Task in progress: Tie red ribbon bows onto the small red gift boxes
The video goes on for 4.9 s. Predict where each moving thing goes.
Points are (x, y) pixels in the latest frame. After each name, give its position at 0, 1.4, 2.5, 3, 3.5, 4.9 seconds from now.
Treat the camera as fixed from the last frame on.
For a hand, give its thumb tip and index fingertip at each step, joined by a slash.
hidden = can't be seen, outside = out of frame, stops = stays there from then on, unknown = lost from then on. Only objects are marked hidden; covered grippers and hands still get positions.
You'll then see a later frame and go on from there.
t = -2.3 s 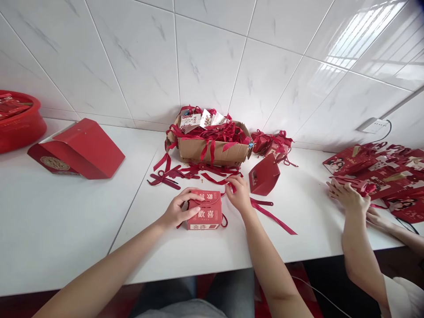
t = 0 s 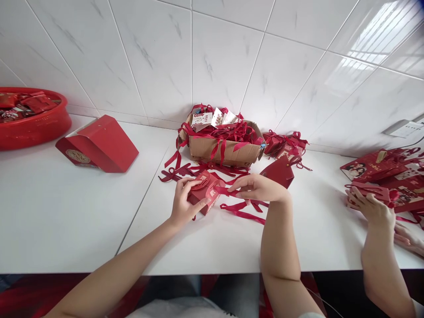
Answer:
small red gift box with cord handles: (204, 193) (208, 192) (205, 195) (205, 195) (206, 195) (215, 203)
red satin ribbon: (235, 201) (230, 201) (227, 210) (227, 210) (227, 210) (235, 212)
left hand: (208, 198)/(201, 183) (210, 186)/(215, 186) (191, 176)/(190, 178) (191, 178)/(190, 179) (192, 177)/(191, 179) (198, 183)/(190, 199)
right hand: (238, 196)/(227, 195) (230, 192)/(221, 188) (207, 183)/(208, 180) (209, 184)/(213, 181) (210, 183)/(214, 180) (208, 186)/(210, 184)

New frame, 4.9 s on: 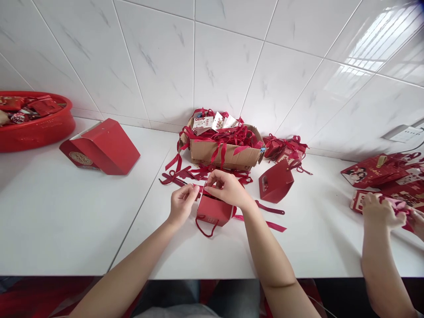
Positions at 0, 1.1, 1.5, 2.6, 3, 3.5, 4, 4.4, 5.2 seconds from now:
small red gift box with cord handles: (215, 207) (214, 205) (212, 206) (210, 200) (209, 199) (210, 198) (210, 200) (210, 202) (213, 196)
red satin ribbon: (235, 216) (219, 193) (218, 194) (207, 205) (202, 205) stops
left hand: (199, 186)/(190, 202) (173, 169)/(183, 161) (195, 182)/(186, 168) (205, 199)/(206, 186) (205, 192)/(206, 185) (205, 191)/(207, 187) (206, 191)/(209, 188) (198, 183)/(193, 190) (204, 190)/(195, 200)
right hand: (208, 189)/(210, 188) (241, 217)/(216, 178) (229, 210)/(212, 176) (214, 201)/(224, 194) (216, 193)/(221, 188) (219, 173)/(226, 185) (213, 193)/(213, 185) (210, 198)/(217, 190) (212, 189)/(218, 187)

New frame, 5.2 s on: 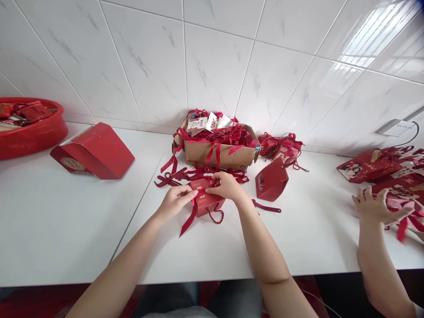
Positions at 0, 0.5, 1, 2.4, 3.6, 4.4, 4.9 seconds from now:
red satin ribbon: (194, 206) (189, 186) (188, 191) (207, 163) (216, 163) (219, 170) (218, 172)
left hand: (199, 192)/(190, 202) (180, 178)/(180, 182) (187, 182)/(180, 206) (203, 158)/(201, 162) (207, 160)/(203, 162) (216, 166)/(213, 174) (212, 193)/(202, 198)
right hand: (207, 191)/(213, 188) (207, 191)/(214, 186) (209, 198)/(226, 193) (214, 172)/(217, 176) (229, 163)/(225, 167) (222, 164)/(217, 174) (220, 166)/(214, 174)

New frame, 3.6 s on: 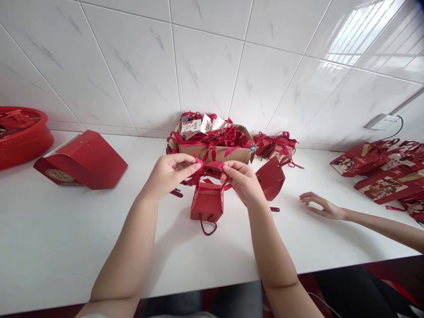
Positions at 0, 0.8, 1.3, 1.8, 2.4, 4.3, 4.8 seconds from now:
red satin ribbon: (212, 167) (216, 174) (214, 177) (217, 171) (218, 173) (225, 192) (225, 189)
left hand: (202, 165)/(199, 167) (212, 171)/(210, 179) (210, 198)/(199, 204) (211, 174)/(204, 182) (218, 167)/(216, 176) (193, 183)/(186, 183) (201, 183)/(202, 176)
right hand: (225, 166)/(222, 170) (219, 168)/(213, 178) (217, 171)/(210, 179) (214, 176)/(217, 186) (212, 184)/(211, 191) (249, 200)/(254, 207) (246, 172)/(250, 163)

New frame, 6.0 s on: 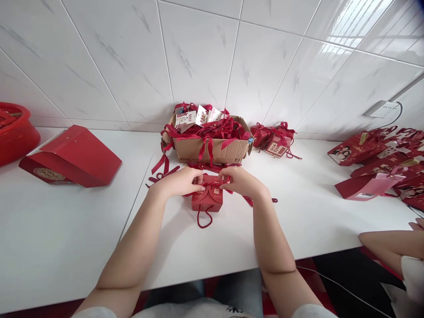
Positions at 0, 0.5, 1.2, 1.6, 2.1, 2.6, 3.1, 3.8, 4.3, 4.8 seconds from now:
left hand: (204, 189)/(197, 188) (208, 197)/(205, 188) (207, 198)/(210, 188) (207, 189)/(204, 188) (204, 186)/(197, 189) (204, 186)/(198, 188) (202, 186)/(198, 189) (202, 187)/(197, 189) (204, 184)/(196, 187) (208, 181)/(202, 184)
right hand: (222, 187)/(219, 184) (212, 201)/(215, 189) (211, 203)/(216, 191) (213, 197)/(219, 190) (217, 186)/(221, 188) (215, 189)/(209, 186) (217, 189)/(208, 187) (226, 193)/(223, 193) (233, 195)/(231, 193) (231, 198)/(235, 200)

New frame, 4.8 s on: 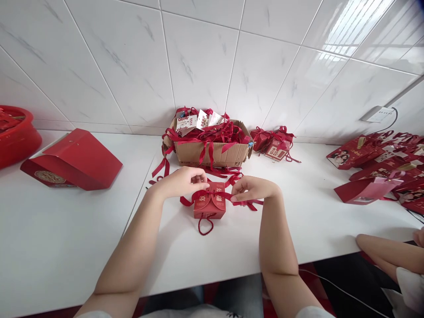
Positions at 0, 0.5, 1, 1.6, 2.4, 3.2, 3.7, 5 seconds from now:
red satin ribbon: (216, 193) (218, 185) (213, 182) (216, 185) (217, 187) (215, 186) (219, 195) (222, 182)
left hand: (209, 185)/(204, 187) (216, 185)/(216, 182) (210, 177)/(214, 175) (211, 184)/(218, 176) (217, 177)/(220, 179) (209, 189)/(207, 190) (210, 197)/(204, 198) (218, 172)/(215, 168)
right hand: (232, 201)/(236, 204) (222, 190)/(218, 184) (216, 189)/(218, 193) (216, 190)/(215, 191) (215, 194)/(214, 179) (216, 189)/(216, 184) (221, 196)/(220, 195) (220, 188)/(221, 199)

